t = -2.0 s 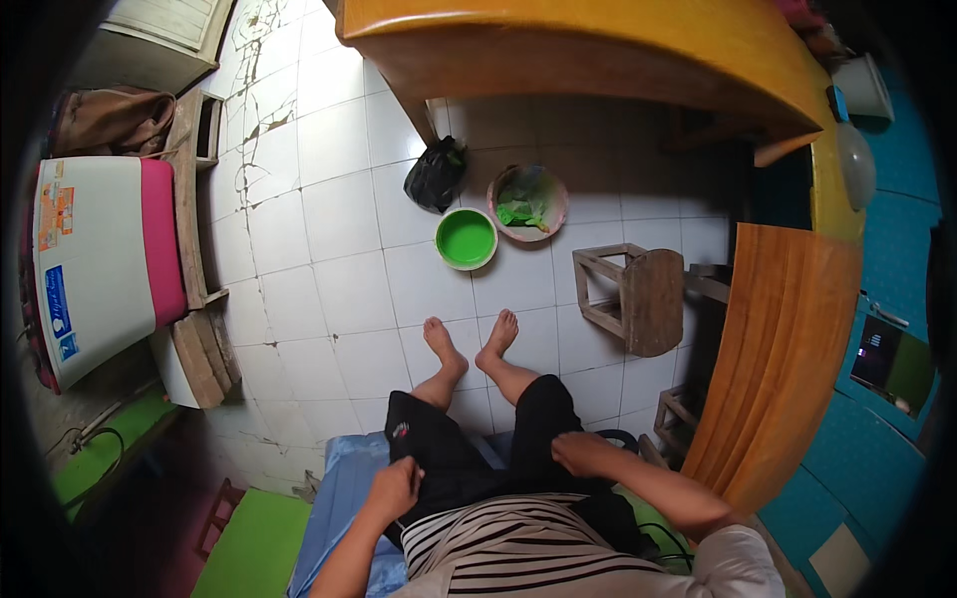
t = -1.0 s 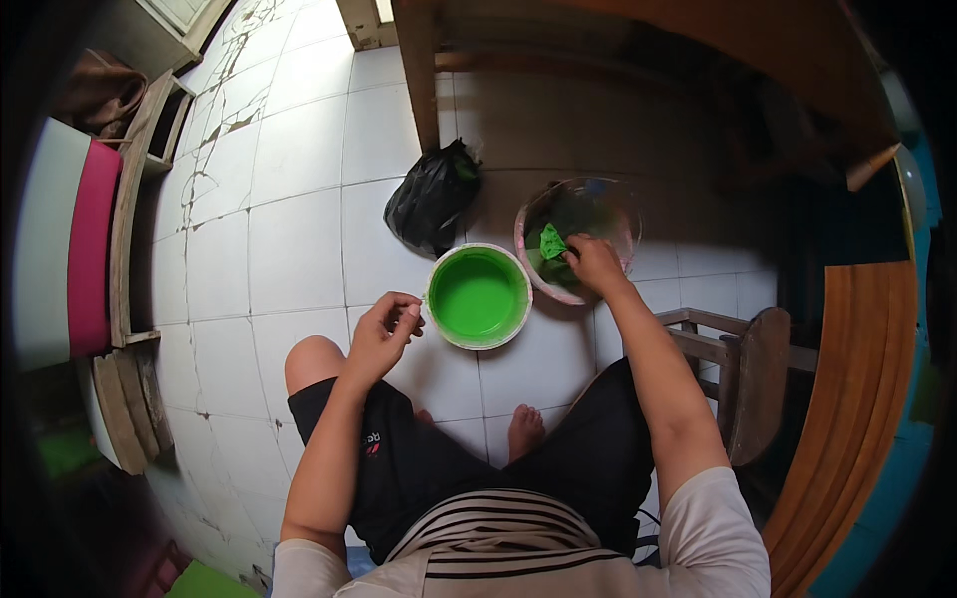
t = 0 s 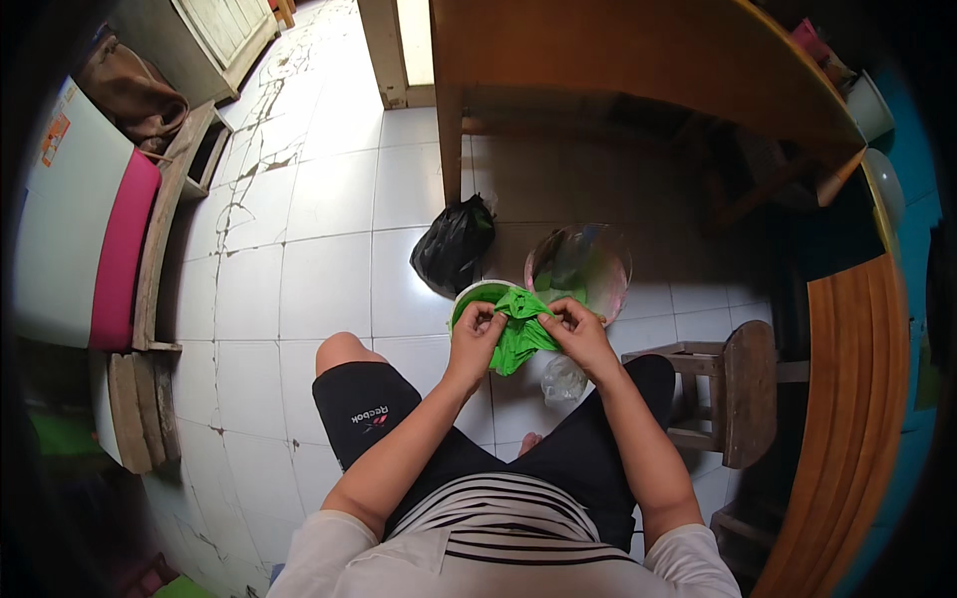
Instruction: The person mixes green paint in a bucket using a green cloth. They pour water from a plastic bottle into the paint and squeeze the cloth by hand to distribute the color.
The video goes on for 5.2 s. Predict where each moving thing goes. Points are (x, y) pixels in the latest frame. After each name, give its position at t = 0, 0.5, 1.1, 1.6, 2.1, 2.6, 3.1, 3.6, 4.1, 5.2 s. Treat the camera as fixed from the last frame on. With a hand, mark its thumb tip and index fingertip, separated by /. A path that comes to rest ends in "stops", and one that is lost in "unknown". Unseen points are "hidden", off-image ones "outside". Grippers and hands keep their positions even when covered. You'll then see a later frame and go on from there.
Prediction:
green paint-covered plastic bag (cloth): (522, 329) (523, 328) (520, 332) (521, 319) (527, 303) hidden hidden hidden hidden hidden
left hand: (502, 313)/(499, 309) (501, 316)/(504, 304) (490, 306)/(498, 310) (484, 303)/(489, 307) (502, 285)/(505, 292) unknown
right hand: (541, 319)/(543, 314) (538, 335)/(542, 328) (542, 328)/(545, 332) (527, 325)/(537, 319) (544, 303)/(541, 304) (754, 26)/(720, 53) unknown

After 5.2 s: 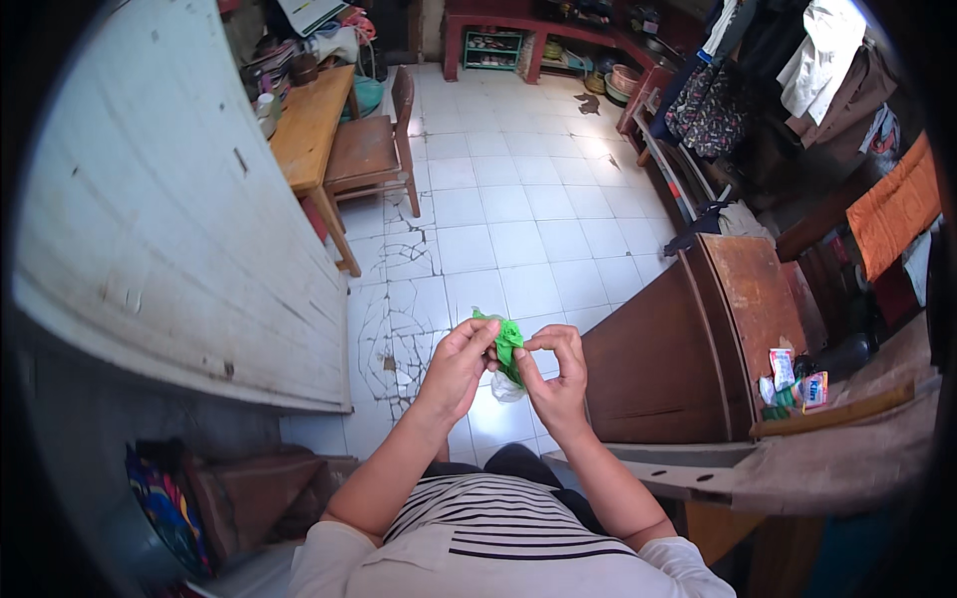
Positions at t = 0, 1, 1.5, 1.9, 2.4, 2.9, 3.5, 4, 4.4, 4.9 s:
green paint-covered plastic bag (cloth): (507, 350) (557, 96) (575, 54) (592, 47) (618, 42) (647, 30) (662, 51) (667, 61) stops
left hand: (491, 326)/(499, 329) (550, 83)/(553, 88) (573, 46)/(575, 50) (591, 40)/(591, 43) (617, 38)/(617, 40) (647, 24)/(647, 26) (662, 46)/(662, 48) (670, 58)/(670, 61) stops
right hand: (520, 354)/(530, 347) (562, 97)/(567, 96) (580, 57)/(583, 56) (595, 50)/(597, 50) (631, 49)/(631, 50) (658, 46)/(659, 48) (676, 48)/(677, 50) (681, 57)/(685, 60) stops

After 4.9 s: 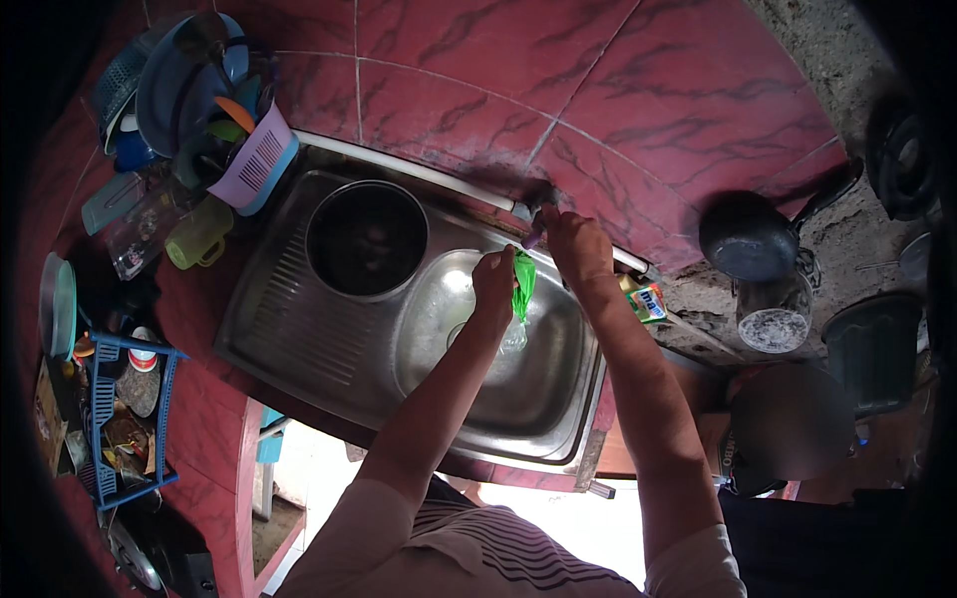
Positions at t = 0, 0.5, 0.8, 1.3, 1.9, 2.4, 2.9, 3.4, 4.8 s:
green paint-covered plastic bag (cloth): (522, 286) (519, 286) (517, 288) (517, 294) (584, 371) (672, 575) outside outside (562, 278)
left hand: (511, 247)/(514, 255) (506, 245)/(513, 259) (503, 246)/(510, 260) (505, 256)/(510, 264) (574, 338)/(574, 339) (685, 557)/(685, 557) (685, 591)/(680, 591) (676, 584)/(675, 584) (581, 233)/(582, 241)
right hand: (554, 221)/(554, 217) (543, 212)/(555, 231) (548, 213)/(556, 214) (555, 224)/(574, 231) (632, 364)/(642, 358) outside outside outside (535, 584)/(524, 589)

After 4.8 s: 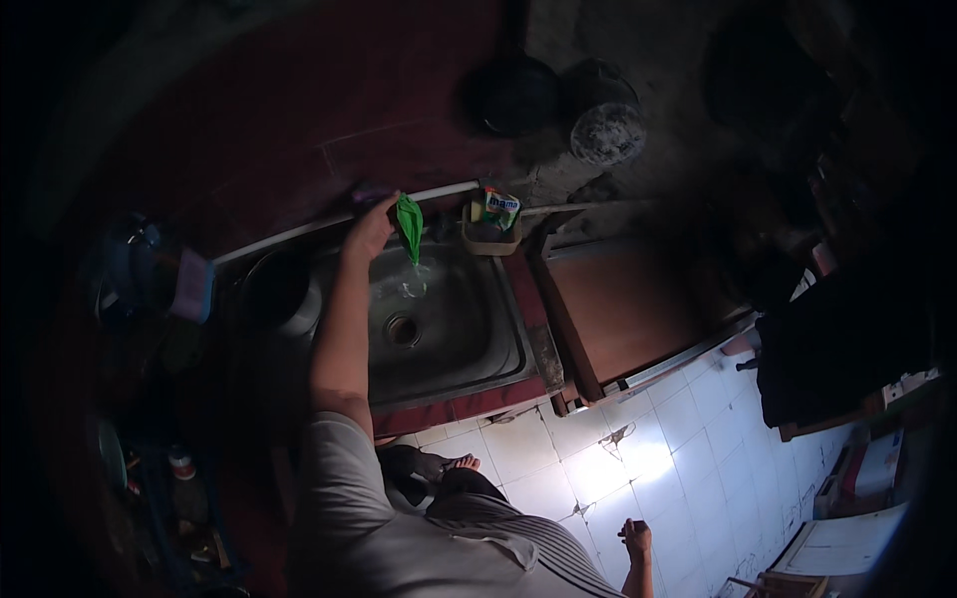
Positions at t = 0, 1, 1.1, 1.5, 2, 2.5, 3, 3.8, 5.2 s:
green paint-covered plastic bag (cloth): (410, 230) (522, 270) (608, 327) (795, 504) (839, 527) (860, 514) (870, 491) (890, 442) (883, 366)
left hand: (396, 192)/(406, 197) (516, 228)/(521, 224) (612, 291)/(614, 283) (806, 485)/(803, 487) (849, 514)/(845, 517) (870, 503)/(865, 506) (877, 483)/(873, 486) (891, 435)/(890, 437) (883, 368)/(882, 367)
right hand: (629, 519)/(623, 530) (635, 553)/(631, 558) (653, 548)/(647, 551) (762, 524)/(741, 513) (826, 537)/(823, 537) (860, 516)/(858, 518) (872, 491)/(871, 491) (891, 440)/(889, 440) (882, 343)/(881, 345)

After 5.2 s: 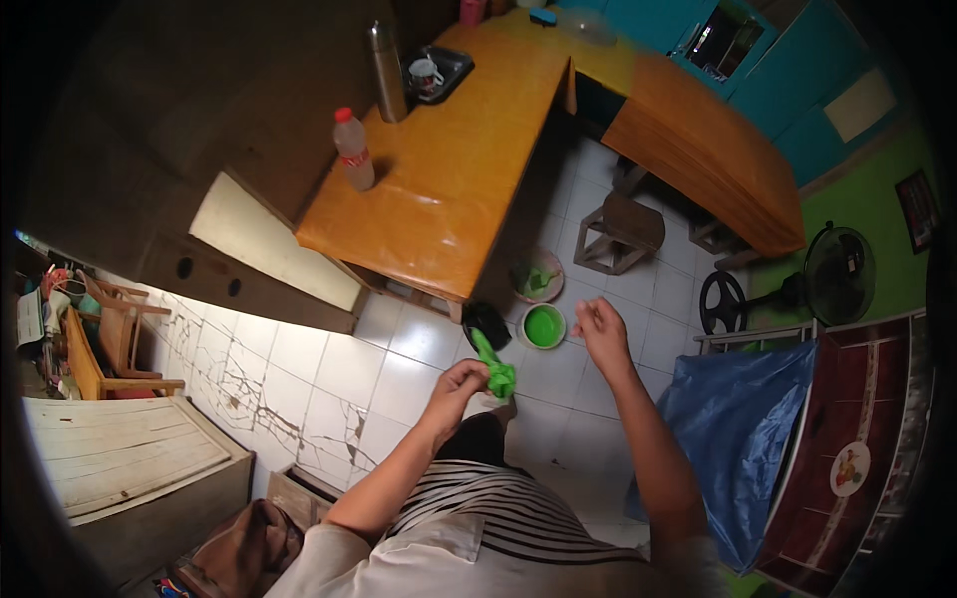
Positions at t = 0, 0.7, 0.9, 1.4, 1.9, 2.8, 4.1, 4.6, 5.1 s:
green paint-covered plastic bag (cloth): (495, 371) (507, 327) (521, 320) (544, 327) (503, 321) (508, 300) (495, 307) stops
clear plastic water bottle: hidden (529, 263) (529, 263) (529, 263) (531, 272) (556, 291) (536, 320) (534, 316) (523, 301)
blue bottle cap: hidden hidden hidden hidden (517, 255) (552, 262) (535, 304) (533, 302) (538, 288)
left hand: (486, 372)/(491, 373) (501, 336)/(505, 336) (518, 330)/(521, 331) (535, 337)/(537, 336) (491, 330)/(490, 326) (500, 302)/(499, 300) stops
right hand: (579, 304)/(580, 317) (606, 301)/(605, 302) (601, 288)/(600, 288) (569, 273)/(564, 269) (521, 259)/(514, 246) (548, 269)/(550, 259) (537, 306)/(529, 302) (539, 296)/(526, 306) (535, 302)/(529, 283)

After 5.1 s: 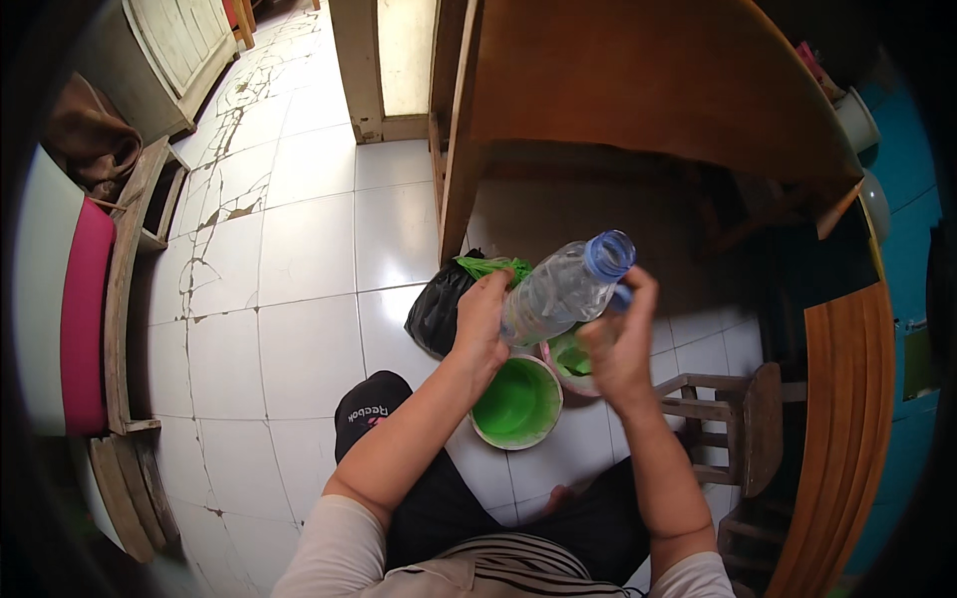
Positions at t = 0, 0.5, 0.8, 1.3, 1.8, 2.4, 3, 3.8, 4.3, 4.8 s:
green paint-covered plastic bag (cloth): (495, 269) (526, 278) (538, 299) (565, 329) (548, 398) (539, 392) stops
clear plastic water bottle: (559, 292) (628, 309) (619, 337) (612, 379) (595, 433) (586, 422) (584, 420) stops
left hand: (508, 272)/(517, 274) (528, 281)/(532, 285) (534, 286)/(540, 288) (556, 306)/(561, 309) (542, 390)/(544, 396) (537, 383)/(539, 386) stops
right hand: (583, 311)/(610, 275) (589, 317)/(617, 287) (592, 358)/(620, 314) (593, 404)/(614, 357) (592, 462)/(602, 419) (583, 453)/(598, 414) (583, 450)/(599, 414) unknown

